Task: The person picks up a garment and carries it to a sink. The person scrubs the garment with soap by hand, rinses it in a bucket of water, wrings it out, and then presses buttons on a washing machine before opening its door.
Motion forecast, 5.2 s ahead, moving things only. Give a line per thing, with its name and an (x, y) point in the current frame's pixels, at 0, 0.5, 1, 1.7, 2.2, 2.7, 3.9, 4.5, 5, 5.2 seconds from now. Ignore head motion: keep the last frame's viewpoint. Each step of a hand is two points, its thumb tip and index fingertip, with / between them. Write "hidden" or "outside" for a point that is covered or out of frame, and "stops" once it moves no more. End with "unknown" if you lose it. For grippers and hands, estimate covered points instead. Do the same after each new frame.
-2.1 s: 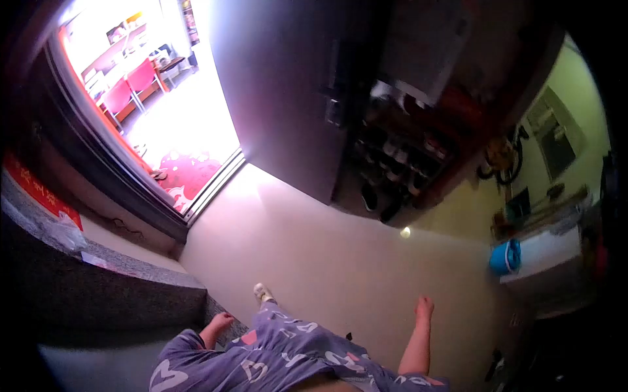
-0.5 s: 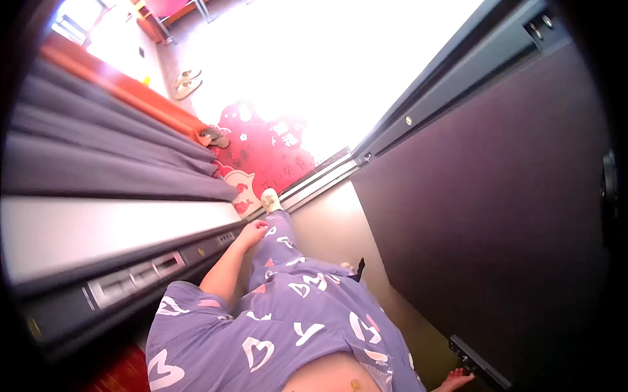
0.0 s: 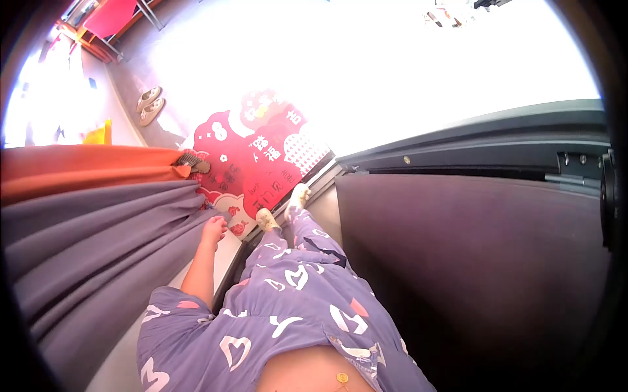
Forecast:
dark metal door: (461, 269) (476, 263) (437, 220) (358, 22) (358, 22) (358, 22) hidden hidden hidden hidden
left hand: (223, 220)/(223, 217) (264, 145)/(265, 145) (206, 105)/(207, 108) (187, 81)/(187, 85) (224, 27)/(224, 30) outside outside outside outside outside
right hand: (435, 342)/(419, 338) (433, 300)/(419, 297) (365, 270)/(357, 268) (302, 172)/(303, 176) (280, 166)/(283, 169) (304, 56)/(306, 60) outside outside outside outside

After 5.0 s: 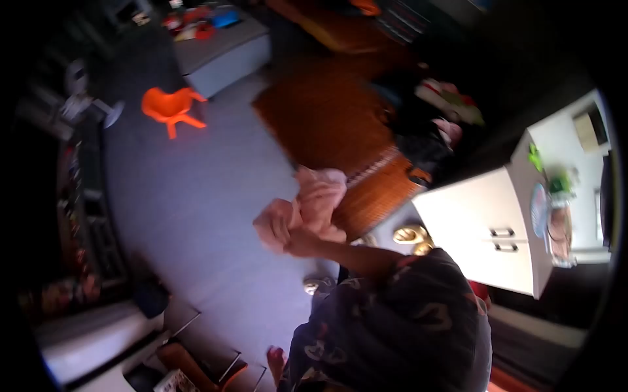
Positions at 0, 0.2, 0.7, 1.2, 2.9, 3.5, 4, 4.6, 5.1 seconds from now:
pink garment: (306, 211) (230, 296) (160, 268) (123, 259) (112, 60) (119, 51) (126, 34) (134, 19) (131, 15)
left hand: (279, 335)/(255, 328) (224, 313)/(208, 311) (139, 275)/(134, 271) (102, 259)/(103, 259) (107, 57)/(106, 60) (116, 46)/(115, 48) unknown
right hand: (289, 250)/(290, 246) (236, 329)/(228, 326) (139, 214)/(139, 213) (134, 129)/(136, 128) (149, 35)/(151, 36) (138, 10)/(139, 11) unknown

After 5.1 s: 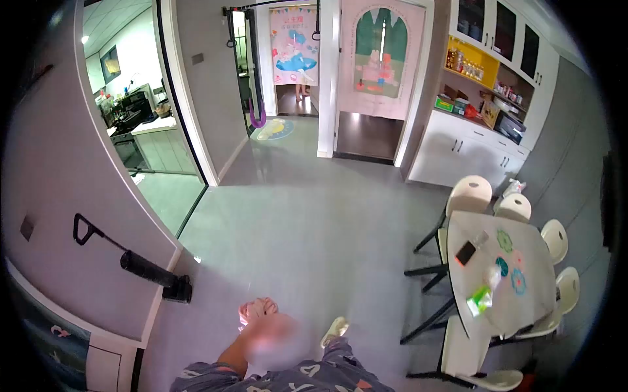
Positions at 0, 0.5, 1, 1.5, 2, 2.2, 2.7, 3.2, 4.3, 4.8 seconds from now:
pink garment: (267, 331) (289, 258) (293, 202) (327, 152) (344, 121) (344, 115) (370, 88) (359, 68) (358, 61) (347, 65)
left hand: (271, 321)/(270, 320) (285, 245)/(284, 248) (297, 192)/(298, 193) (330, 150)/(325, 153) (344, 120)/(339, 120) (344, 114)/(339, 114) (369, 87)/(369, 86) (360, 69)/(354, 67) (356, 59)/(353, 59) (345, 63)/(343, 63)
right hand: (406, 386)/(405, 390) (392, 203)/(392, 204) (400, 211)/(398, 217) (405, 176)/(406, 181) (379, 119)/(380, 122) (385, 133)/(387, 136) (384, 94)/(384, 95) (396, 68)/(400, 68) (385, 97)/(387, 98) (369, 82)/(370, 83)

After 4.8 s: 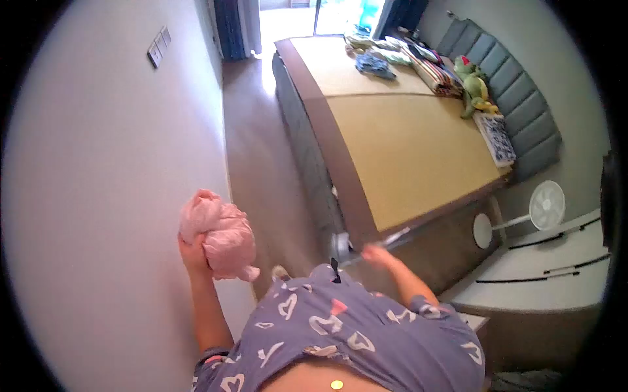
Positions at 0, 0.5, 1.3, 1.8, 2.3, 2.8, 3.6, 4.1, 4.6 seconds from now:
pink garment: (221, 237) (222, 100) (223, 18) outside outside outside outside outside outside
left hand: (202, 237)/(190, 224) (213, 101)/(205, 97) (218, 18)/(215, 18) outside outside outside outside outside outside
right hand: (362, 256)/(365, 253) (383, 219)/(386, 221) (297, 59)/(301, 63) (298, 30)/(301, 33) outside (305, 11)/(307, 14) outside outside outside

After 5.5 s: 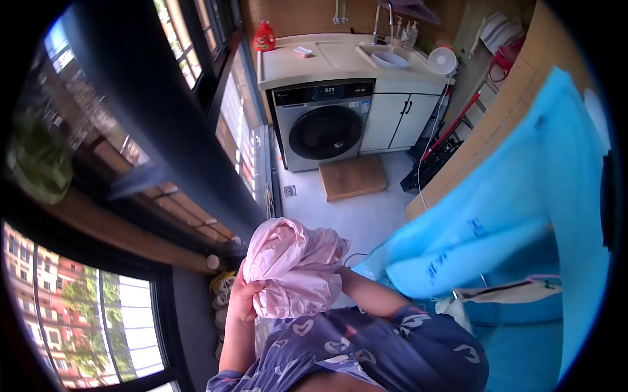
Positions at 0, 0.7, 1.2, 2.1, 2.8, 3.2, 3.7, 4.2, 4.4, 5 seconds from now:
pink garment: (294, 268) (368, 133) (398, 92) (386, 57) (384, 59) (386, 75) (391, 83) (388, 60) (389, 47) (387, 79)
left hand: (265, 281)/(260, 252) (352, 133)/(356, 125) (384, 84)/(387, 82) (382, 52)/(380, 44) (387, 49)/(385, 47) (390, 72)/(386, 68) (387, 75)/(384, 75) (387, 62)/(386, 63) (388, 49)/(388, 46) (384, 73)/(381, 72)
right hand: (300, 254)/(292, 259) (378, 124)/(373, 128) (406, 97)/(404, 102) (397, 59)/(398, 62) (384, 62)/(382, 64) (388, 76)/(387, 76) (387, 74)/(387, 77) (382, 30)/(383, 32) (385, 41)/(383, 42) (384, 75)/(385, 75)

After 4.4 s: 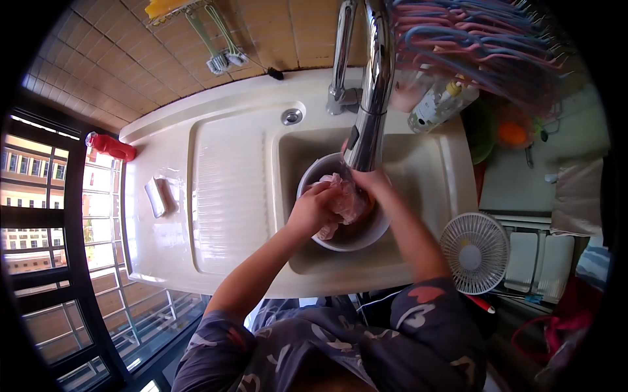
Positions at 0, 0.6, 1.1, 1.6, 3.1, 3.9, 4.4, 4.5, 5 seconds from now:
pink garment: (339, 203) (336, 218) (336, 192) (233, 161) (221, 178) (215, 186) (223, 177) (222, 184) (230, 174)
yellow soap bar: (169, 7) (169, 7) (169, 7) (169, 7) (161, 3) (213, 141) (214, 184) (219, 161) (207, 180)
left hand: (331, 213)/(339, 195) (336, 200)/(334, 189) (333, 178)/(331, 168) (214, 175)/(207, 153) (221, 205)/(205, 181) (215, 217)/(203, 201) (217, 214)/(212, 198) (217, 215)/(211, 198) (224, 217)/(214, 199)
right hand: (345, 150)/(345, 139) (339, 196)/(345, 189) (343, 182)/(338, 184) (256, 143)/(254, 124) (152, 18)/outside (210, 161)/(203, 146) (215, 173)/(210, 160) (215, 165)/(211, 154) (208, 169)/(205, 160)

